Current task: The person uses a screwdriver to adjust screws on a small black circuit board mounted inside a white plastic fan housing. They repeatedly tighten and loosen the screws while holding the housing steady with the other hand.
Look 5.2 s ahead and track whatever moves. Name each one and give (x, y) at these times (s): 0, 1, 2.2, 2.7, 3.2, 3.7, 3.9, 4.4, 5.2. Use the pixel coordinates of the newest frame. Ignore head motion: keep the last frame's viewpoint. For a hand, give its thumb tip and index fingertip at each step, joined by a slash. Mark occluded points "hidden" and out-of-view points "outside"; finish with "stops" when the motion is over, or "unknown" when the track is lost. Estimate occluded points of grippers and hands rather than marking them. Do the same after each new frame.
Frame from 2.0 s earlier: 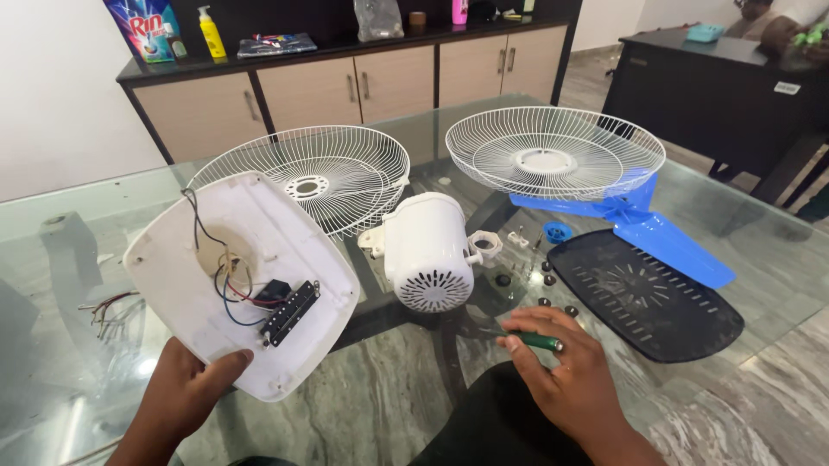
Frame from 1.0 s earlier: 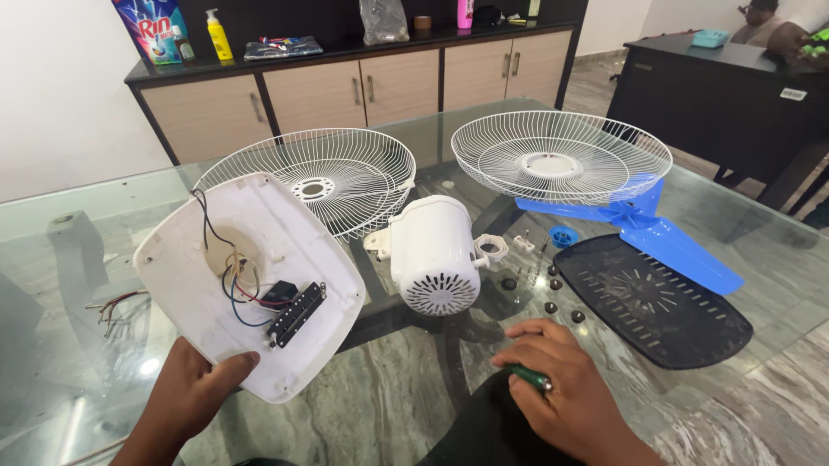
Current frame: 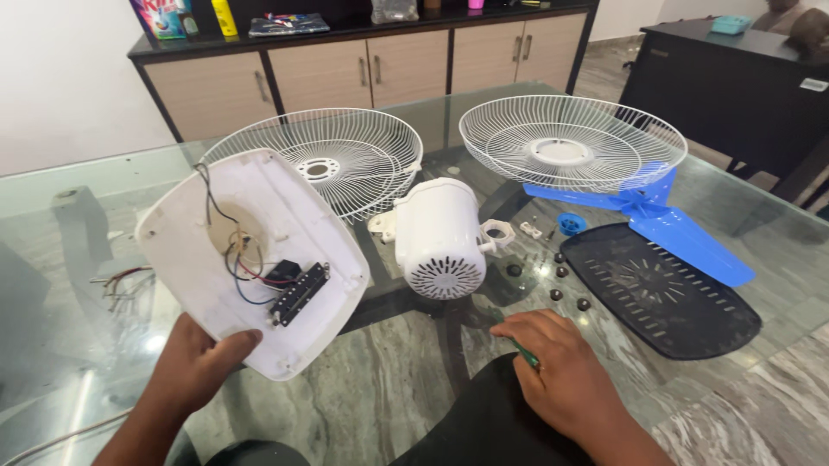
right hand: (521, 359)/(500, 332) (532, 349)/(506, 310) (528, 351)/(505, 312) (530, 352)/(508, 315) (501, 358)/(498, 329) (502, 351)/(498, 334) (503, 359)/(495, 339) (517, 345)/(512, 327) (519, 341)/(513, 319)

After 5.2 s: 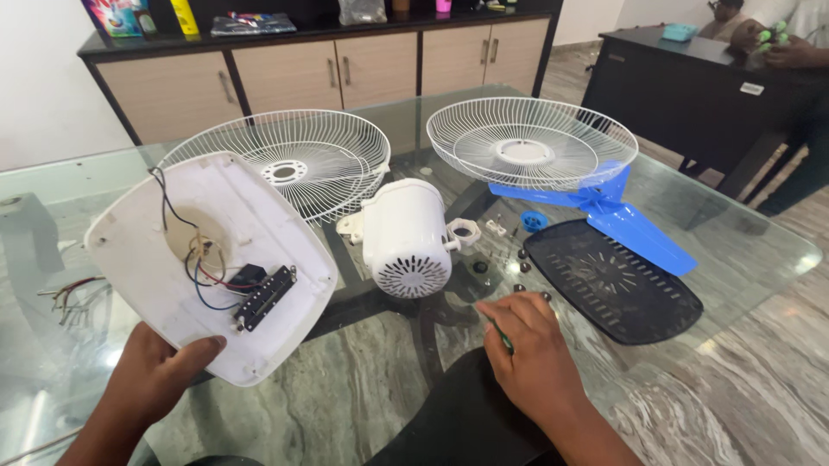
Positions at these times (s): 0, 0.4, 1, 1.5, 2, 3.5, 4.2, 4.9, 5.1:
green-handled screwdriver: (499, 333) (492, 337) (501, 333) (485, 347) (509, 344) hidden (278, 292) (295, 292) (295, 301)
left hand: (212, 345)/(223, 328) (212, 345)/(220, 331) (212, 347)/(220, 335) (209, 349)/(219, 334) (222, 341)/(231, 328) (223, 321)/(227, 305) (229, 338)/(232, 317) (234, 346)/(235, 313) (229, 348)/(233, 315)
right hand: (487, 329)/(480, 309) (484, 333)/(474, 314) (490, 333)/(484, 321) (476, 345)/(466, 327) (497, 341)/(489, 329) (488, 257)/(500, 223) (271, 303)/(260, 288) (277, 293)/(283, 286) (284, 308)/(286, 299)

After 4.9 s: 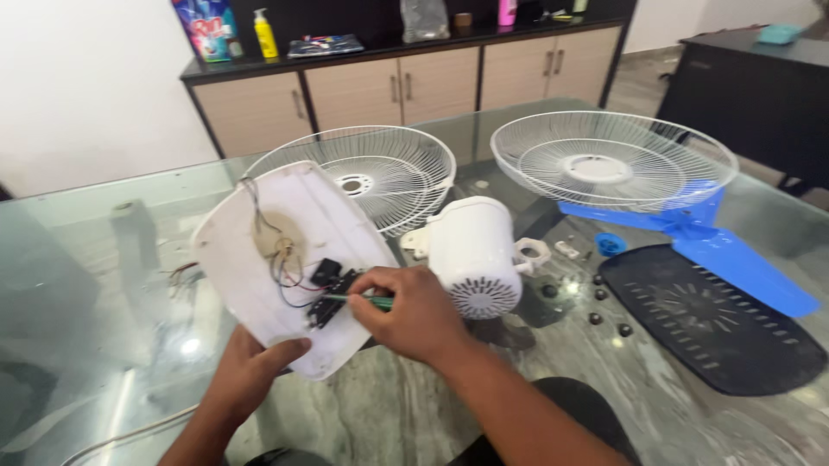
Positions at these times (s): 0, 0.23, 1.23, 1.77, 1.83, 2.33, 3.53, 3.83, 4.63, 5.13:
white plastic fan base housing with wires and switch board: (297, 268) (295, 269) (305, 265) (312, 261) (313, 263) (305, 264) (294, 270) stops
green-handled screwdriver: (367, 300) (365, 309) (343, 325) (352, 319) (353, 320) (367, 284) (396, 278) (392, 277) (393, 276) (386, 275)
left hand: (303, 346)/(305, 314) (299, 347)/(303, 316) (302, 345)/(310, 317) (295, 350)/(307, 325) (294, 350)/(306, 325) (289, 340)/(300, 308) (233, 283)/(202, 256) (264, 300)/(274, 288) (273, 318)/(298, 288) (274, 328)/(298, 289)
right hand: (350, 300)/(355, 293) (355, 315)/(356, 306) (337, 335)/(341, 325) (334, 324)/(338, 319) (334, 323)/(338, 317) (362, 286)/(365, 284) (379, 277)/(380, 267) (380, 282)/(381, 268) (380, 283)/(383, 269) (377, 286)/(375, 271)

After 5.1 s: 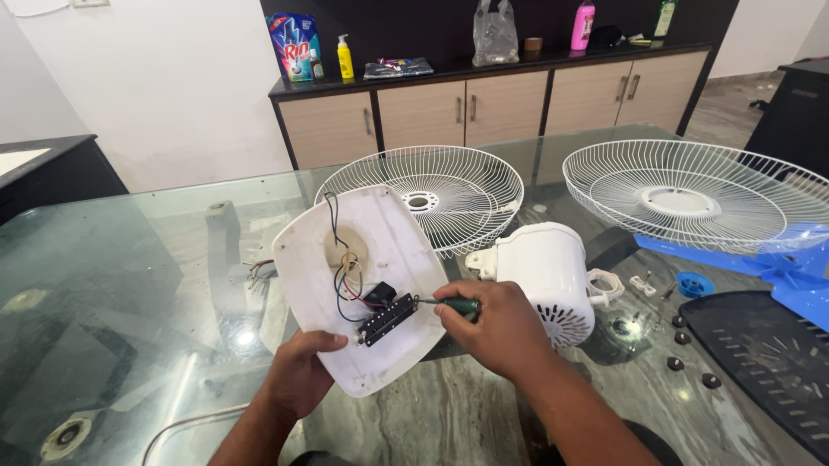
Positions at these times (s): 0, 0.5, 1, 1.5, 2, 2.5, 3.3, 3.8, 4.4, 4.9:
left hand: (338, 342)/(362, 305) (334, 354)/(363, 313) (337, 357)/(364, 313) (336, 359)/(365, 321) (335, 360)/(359, 326) (338, 358)/(359, 325) (332, 360)/(362, 330) stops
right hand: (440, 313)/(438, 298) (440, 308)/(449, 298) (445, 309)/(459, 301) (445, 306)/(459, 317) (449, 313)/(455, 296) (445, 314)/(458, 291) (447, 317)/(454, 301) (444, 316)/(458, 302) (443, 312)/(458, 308) (441, 311)/(453, 309)

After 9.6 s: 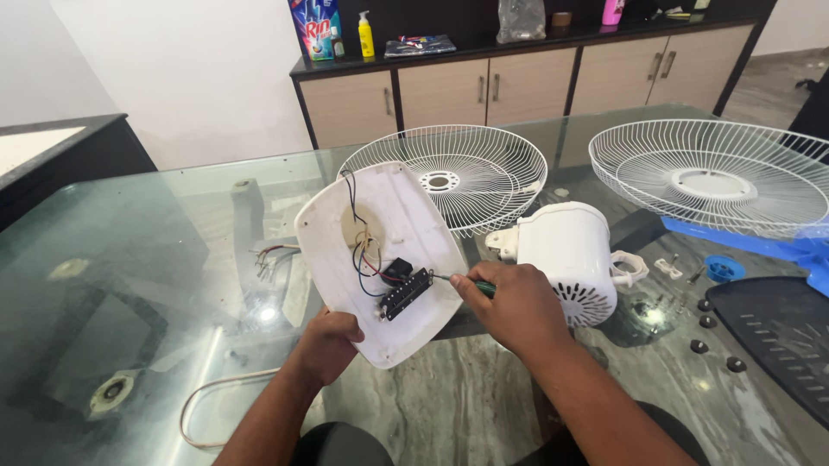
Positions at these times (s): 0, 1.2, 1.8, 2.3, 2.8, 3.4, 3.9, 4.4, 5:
white plastic fan base housing with wires and switch board: (382, 263) (383, 262) (383, 260) (384, 262) (384, 260) (383, 263) (375, 260) (346, 255) (371, 265)
green-handled screwdriver: (469, 283) (471, 277) (470, 274) (471, 275) (472, 271) (472, 273) (474, 270) (465, 308) (490, 283)
left hand: (355, 335)/(383, 290) (360, 336)/(386, 305) (360, 336)/(381, 313) (360, 336)/(384, 310) (359, 333)/(384, 306) (357, 335)/(385, 306) (352, 334)/(359, 332) (329, 330)/(344, 322) (345, 335)/(360, 320)
right hand: (455, 283)/(468, 283) (463, 280)/(472, 274) (467, 284)/(478, 270) (464, 277)/(475, 272) (464, 268)/(480, 275) (462, 270)/(477, 272) (464, 272)/(479, 270) (455, 318)/(468, 314) (470, 285)/(480, 284)

